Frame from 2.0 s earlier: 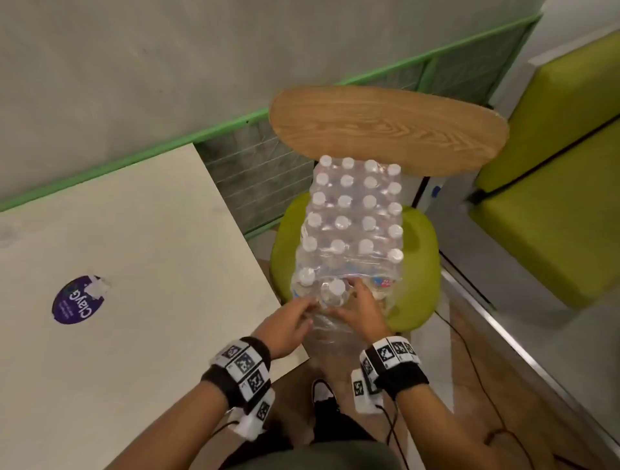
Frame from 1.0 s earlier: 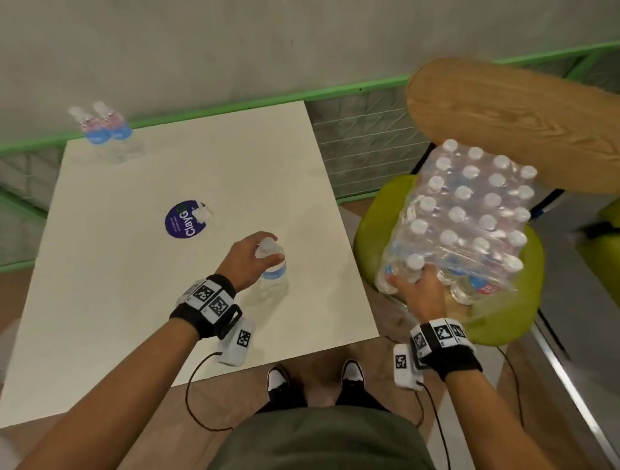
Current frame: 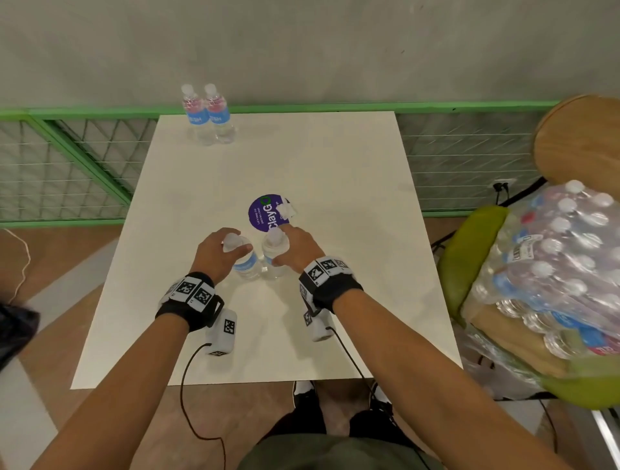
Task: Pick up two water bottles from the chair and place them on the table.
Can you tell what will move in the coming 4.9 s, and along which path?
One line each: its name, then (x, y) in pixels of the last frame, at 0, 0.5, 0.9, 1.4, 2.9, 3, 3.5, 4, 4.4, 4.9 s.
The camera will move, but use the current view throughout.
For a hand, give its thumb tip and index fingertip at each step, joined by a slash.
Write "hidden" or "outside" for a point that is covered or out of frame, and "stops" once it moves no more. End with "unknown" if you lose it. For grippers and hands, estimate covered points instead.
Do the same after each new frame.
clear water bottle: outside outside outside outside (426, 304) (397, 296) (240, 301) (227, 290) (222, 288) (227, 289)
clear water bottle: (598, 311) (598, 311) (598, 311) (598, 311) (520, 364) (477, 350) (290, 294) (260, 281) stops
left hand: (250, 246)/(241, 236) (253, 255)/(228, 224) (441, 332)/(435, 329) (554, 353)/(557, 344) (463, 299)/(450, 287) (430, 294)/(419, 282) (253, 289)/(241, 280) (241, 281)/(225, 278) (243, 294)/(214, 278) (376, 338)/(377, 332)
right hand: (271, 264)/(277, 235) (273, 272)/(280, 232) (456, 340)/(452, 333) (575, 335)/(569, 341) (520, 375)/(523, 352) (479, 369)/(481, 340) (285, 306)/(296, 282) (252, 298)/(260, 272) (262, 304)/(267, 274) (491, 332)/(501, 329)

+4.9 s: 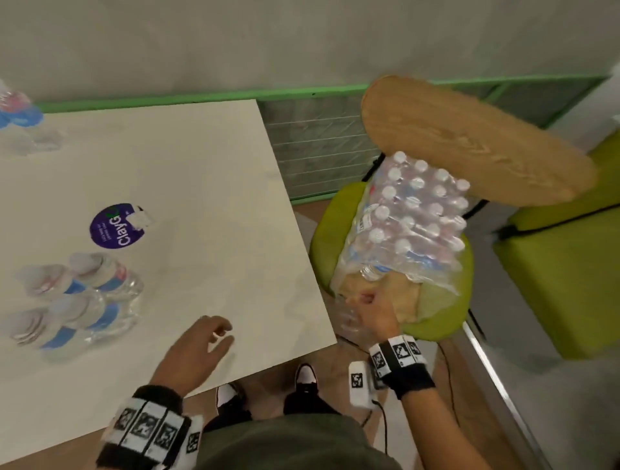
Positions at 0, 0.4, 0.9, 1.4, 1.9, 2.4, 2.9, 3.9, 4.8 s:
clear water bottle: (398, 255) (399, 263) (339, 315) (302, 305) (202, 324) (25, 393) (30, 373) hidden hidden
clear water bottle: (373, 245) (373, 245) (373, 245) (375, 255) (286, 331) (127, 335) (102, 340) (86, 348) (86, 348)
clear water bottle: (452, 252) (452, 252) (452, 252) (452, 252) (452, 252) (452, 252) (452, 252) (452, 252) (416, 285)
left hand: (232, 337)/(232, 331) (353, 307)/(351, 295) (362, 316)/(353, 289) (319, 298)/(306, 276) (222, 319)/(201, 299) (58, 373)/(23, 381) (56, 361)/(3, 353) (305, 321)/(307, 319) (443, 278)/(423, 258)
right hand: (346, 300)/(356, 294) (385, 266)/(391, 264) (356, 303)/(355, 293) (368, 264)/(368, 265) (280, 342)/(285, 312) (100, 367)/(120, 323) (70, 373)/(93, 321) (393, 284)/(401, 278) (420, 292)/(416, 290)

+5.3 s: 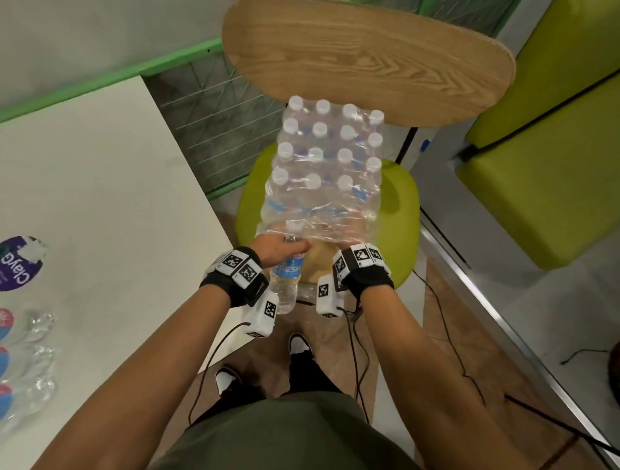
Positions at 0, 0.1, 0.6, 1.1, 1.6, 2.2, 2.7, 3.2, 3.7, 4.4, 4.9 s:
clear water bottle: (288, 268) (285, 273) (274, 280) (90, 341) outside (6, 360) hidden hidden hidden hidden (18, 356)
clear water bottle: (344, 192) (344, 192) (310, 270) (167, 315) (51, 306) (25, 309) stops
clear water bottle: (313, 190) (313, 190) (313, 190) (313, 190) (313, 190) (313, 190) (313, 190) (313, 190) (298, 249) (248, 284) (222, 288)
clear water bottle: (278, 187) (278, 187) (278, 187) (278, 187) (278, 187) (278, 187) (278, 187) (278, 187) (278, 187) (282, 189) (285, 302)
left hand: (314, 243)/(300, 249) (308, 245)/(298, 252) (302, 263)/(293, 261) (115, 324)/(100, 314) (6, 341)/outside (19, 343)/outside (35, 335)/(15, 320) (287, 255)/(302, 247) (312, 258)/(311, 228) (271, 283)/(260, 251) (245, 285)/(226, 252)
right hand: (337, 267)/(333, 259) (338, 272)/(334, 274) (305, 260)/(311, 258) (162, 340)/(160, 298) (36, 327)/(38, 286) (17, 330)/(14, 294) (85, 341)/(87, 317) (319, 254)/(318, 227) (291, 239)/(298, 242) (307, 264)/(300, 256) (276, 297)/(284, 274)

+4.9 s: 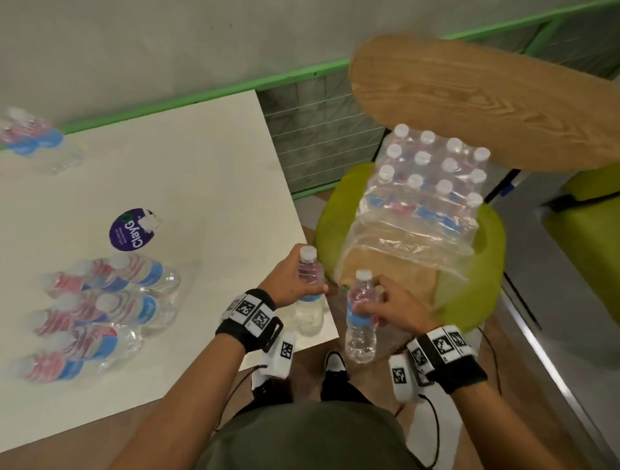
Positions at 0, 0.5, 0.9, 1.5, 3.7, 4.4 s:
clear water bottle: (309, 290) (152, 339) (114, 350) (117, 347) hidden hidden
clear water bottle: (361, 317) (188, 317) (153, 295) (150, 294) hidden hidden
clear water bottle: (469, 210) (469, 210) hidden hidden (372, 265) (344, 275)
clear water bottle: (440, 197) (440, 197) (440, 197) (440, 197) (440, 197) (394, 272)
left hand: (329, 291)/(315, 257) (178, 348)/(155, 318) (137, 356)/(100, 335) (140, 355)/(94, 334) (397, 264)/(381, 258) (357, 293)/(352, 260)
right hand: (354, 310)/(363, 289) (188, 335)/(187, 296) (152, 315)/(156, 278) (151, 317)/(154, 275) (417, 265)/(418, 255) (383, 272)/(387, 273)

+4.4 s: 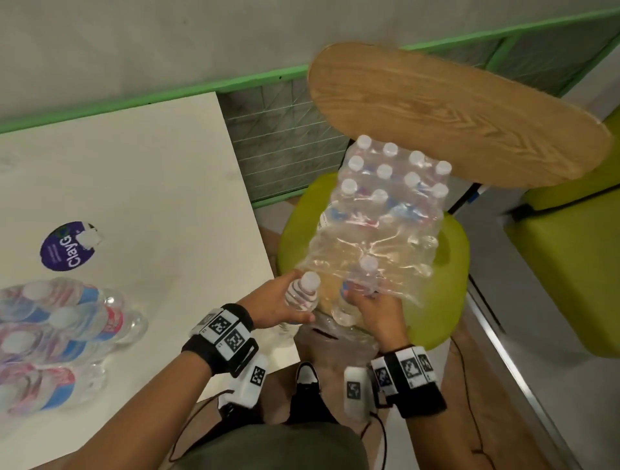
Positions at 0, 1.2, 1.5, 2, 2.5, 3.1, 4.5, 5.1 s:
clear water bottle: (300, 299) (90, 359) (93, 361) (86, 361) stops
clear water bottle: (356, 292) (110, 283) stops
clear water bottle: (376, 205) (376, 205) (376, 205) (376, 205) (375, 208) (318, 327) (178, 328) (136, 309)
clear water bottle: (344, 198) (344, 198) (344, 198) (344, 198) (344, 198) (344, 198) (268, 334) (156, 266)
left hand: (315, 318)/(311, 281) (89, 380)/(64, 342) (89, 384)/(59, 337) (142, 320)/(141, 305) (310, 311)/(315, 304) (347, 304)/(343, 291) (196, 318)/(194, 299) (127, 308)/(127, 285)
right hand: (343, 294)/(349, 294) (94, 306)/(103, 266) (114, 300)/(107, 264) (208, 320)/(198, 317) (370, 284)/(364, 268) (325, 334)/(321, 312) (255, 348)/(252, 308) (142, 287)/(140, 253)

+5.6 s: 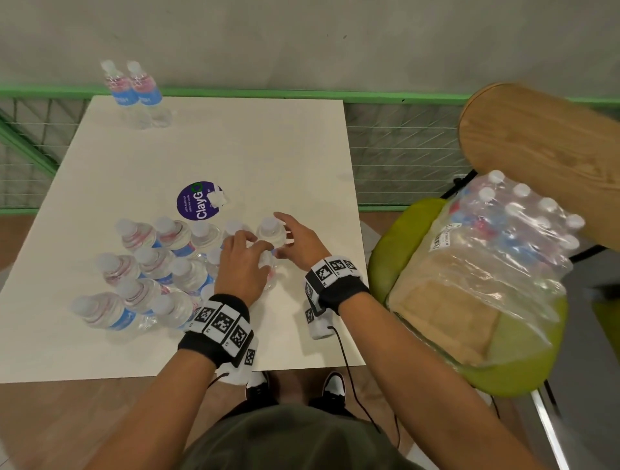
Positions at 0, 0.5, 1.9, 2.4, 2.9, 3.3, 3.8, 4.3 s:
clear water bottle: (565, 250) (565, 250) (453, 284) (441, 290) (436, 299) (353, 308) (271, 300) (261, 298)
clear water bottle: (537, 232) (537, 232) (537, 232) (494, 268) (455, 301) (400, 336) (297, 268) (289, 261)
left hand: (266, 267)/(269, 247) (425, 327)/(429, 321) (472, 299)/(445, 278) (456, 309)/(449, 289) (450, 316)/(442, 298) (340, 330)/(352, 297) (274, 319)/(272, 273) (254, 310)/(264, 278)
right hand: (276, 255)/(276, 217) (452, 321)/(447, 310) (458, 315)/(456, 306) unknown

